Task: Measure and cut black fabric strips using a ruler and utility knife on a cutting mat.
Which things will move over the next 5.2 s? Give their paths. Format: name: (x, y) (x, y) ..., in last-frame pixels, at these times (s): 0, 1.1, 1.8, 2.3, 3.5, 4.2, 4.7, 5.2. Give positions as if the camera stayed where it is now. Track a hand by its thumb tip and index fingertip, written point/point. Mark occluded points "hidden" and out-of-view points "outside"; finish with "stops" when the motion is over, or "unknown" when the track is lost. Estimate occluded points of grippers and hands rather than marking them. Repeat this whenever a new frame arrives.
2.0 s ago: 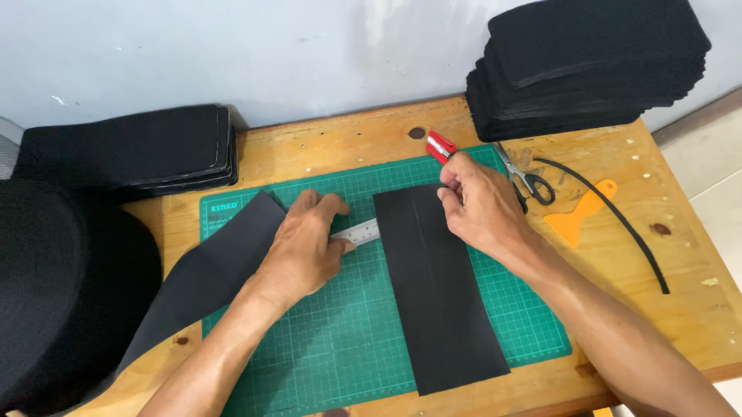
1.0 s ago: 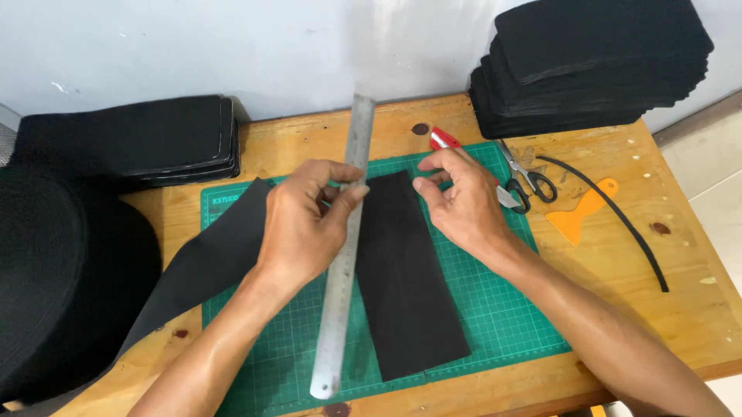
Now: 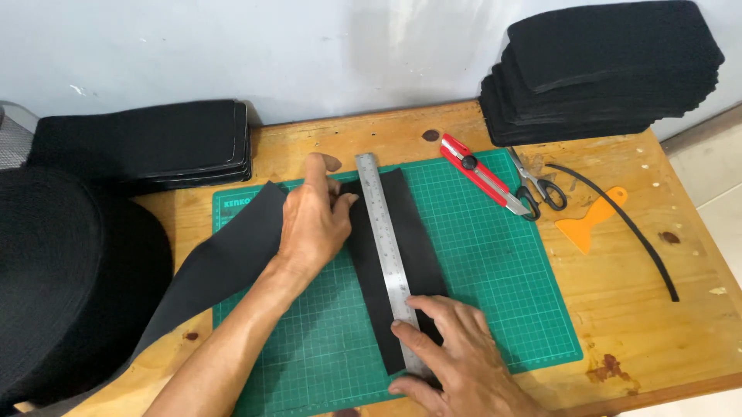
steel ruler: (392, 266) (434, 268) (437, 267) (444, 264) (443, 266) (442, 268) stops
rectangular black fabric piece: (394, 269) (419, 271) stops
left hand: (347, 199)/(334, 172) (362, 216)/(403, 187) (455, 294)/(422, 196) (463, 290)/(425, 197) (464, 316)/(428, 203) (467, 314)/(426, 204) (457, 305)/(424, 204) (460, 306)/(425, 206)
right hand: (388, 383)/(394, 330) (450, 375)/(443, 349) (504, 365)/(479, 341) (503, 349)/(489, 333) (502, 340)/(491, 339) (484, 332)/(481, 331) (472, 288)/(470, 275) (432, 178)/(428, 174)

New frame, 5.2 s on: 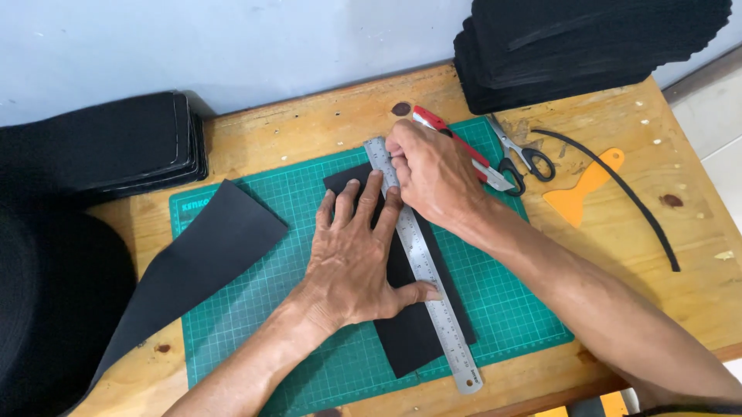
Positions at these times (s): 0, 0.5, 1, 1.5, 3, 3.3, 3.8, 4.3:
left hand: (441, 294)/(397, 189) (440, 296)/(396, 187) (438, 296)/(398, 187) (437, 296)/(400, 187) (439, 299)/(392, 209) (438, 299)/(393, 217) (437, 299)/(397, 210) (438, 300)/(394, 218)
right hand: (403, 158)/(397, 154) (396, 154)/(390, 156) (403, 155)/(392, 154) (405, 174)/(401, 179) (437, 225)/(442, 227) (404, 155)/(400, 152) (402, 160)/(391, 159) (476, 345)/(465, 331)

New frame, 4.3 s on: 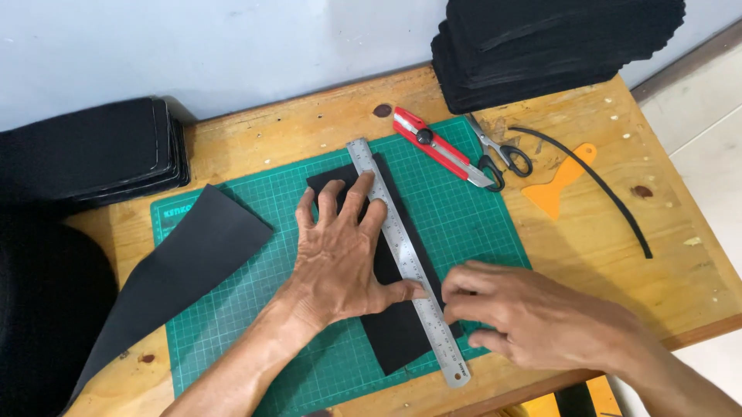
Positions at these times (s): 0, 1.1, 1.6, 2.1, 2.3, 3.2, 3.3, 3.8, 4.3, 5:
left hand: (423, 298)/(377, 219) (423, 303)/(385, 210) (423, 301)/(385, 211) (422, 304)/(385, 211) (422, 304)/(384, 213) (421, 304)/(385, 211) (423, 305)/(384, 209) (431, 319)/(383, 217) stops

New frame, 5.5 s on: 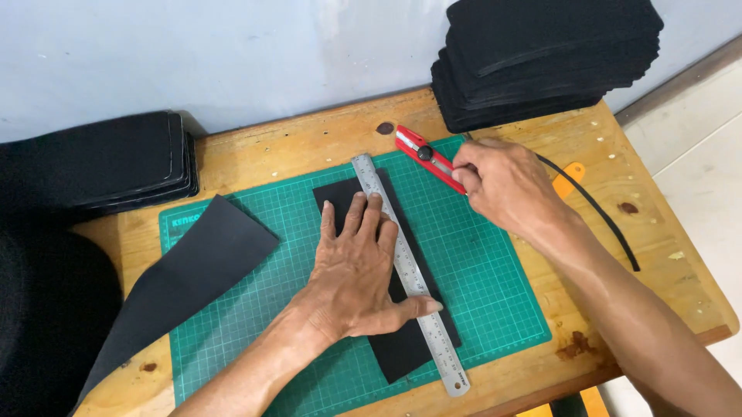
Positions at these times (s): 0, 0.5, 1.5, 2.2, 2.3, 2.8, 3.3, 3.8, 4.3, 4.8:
red utility knife: (441, 166) (429, 154) (458, 223) (416, 217) (413, 216) (409, 215) (402, 216) (404, 223) (415, 247) (437, 293)
left hand: (438, 308)/(388, 226) (431, 305)/(387, 225) (426, 299)/(390, 228) (430, 313)/(390, 221) stops
right hand: (460, 172)/(460, 173) (440, 168)/(406, 169) (453, 239)/(446, 204) (418, 239)/(410, 188) (416, 233)/(406, 183) (411, 236)/(401, 182) (405, 237)/(395, 182) (406, 240)/(390, 185) (415, 263)/(400, 206) (431, 312)/(420, 248)

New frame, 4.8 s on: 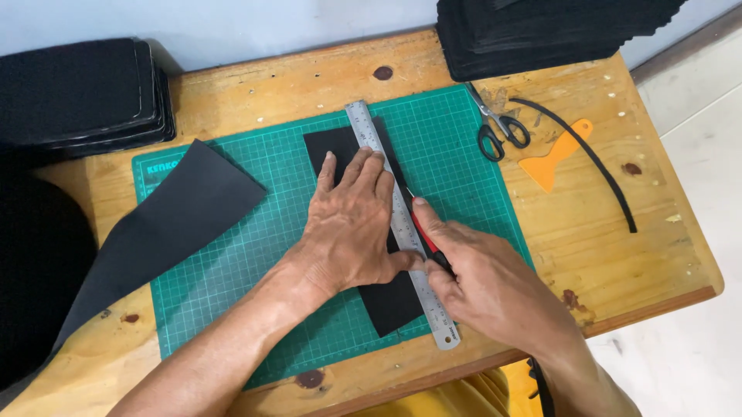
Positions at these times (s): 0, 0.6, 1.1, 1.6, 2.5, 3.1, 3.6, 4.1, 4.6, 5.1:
red utility knife: (434, 248) (453, 295) (467, 337) (480, 372) (405, 164) (399, 173) (405, 192) (439, 271) (462, 330) (483, 374)
right hand: (426, 266)/(417, 201) (448, 323)/(434, 248) (469, 370)/(451, 291) (490, 412)/(466, 329) (407, 177)/(397, 127) (399, 191)/(385, 127) (409, 208)/(392, 145) (436, 292)/(424, 224) (462, 360)/(448, 283) (492, 416)/(467, 332)

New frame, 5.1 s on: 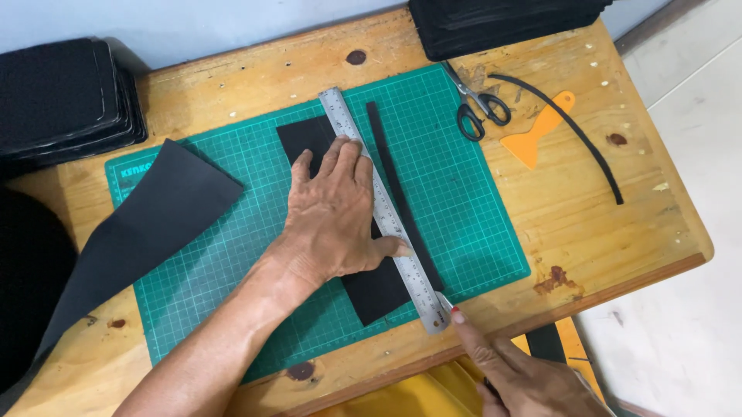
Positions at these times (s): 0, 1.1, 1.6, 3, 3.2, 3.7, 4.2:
steel ruler: (385, 208) (384, 214) (386, 217) (358, 212) stops
rectangular black fabric piece: (349, 213) (349, 213) (349, 213) (331, 218) (326, 216) (296, 217) (196, 229)
red utility knife: (475, 353) (465, 208) (392, 132) (416, 111) stops
thin black fabric offcut: (399, 199) (456, 177) (531, 204) stops
orange plastic scraper: (538, 129) (538, 129) (538, 129) (538, 129) (538, 129) (523, 147) (508, 154)
loose end of black fabric roll: (146, 222) (146, 222) (146, 222) (146, 222) (146, 222) (146, 222) (44, 227)
left hand: (412, 252)/(363, 160) (412, 253)/(362, 162) (409, 255)/(362, 164) (294, 168)/(256, 113) (280, 156)/(241, 107) (255, 149)/(226, 109) (174, 153)/(169, 139)
right hand: (487, 394)/(457, 313) (455, 241)/(466, 174) (387, 173)/(402, 95) (427, 138)/(420, 116) (444, 129)/(446, 106) (536, 152)/(518, 150) (515, 159)/(514, 147)

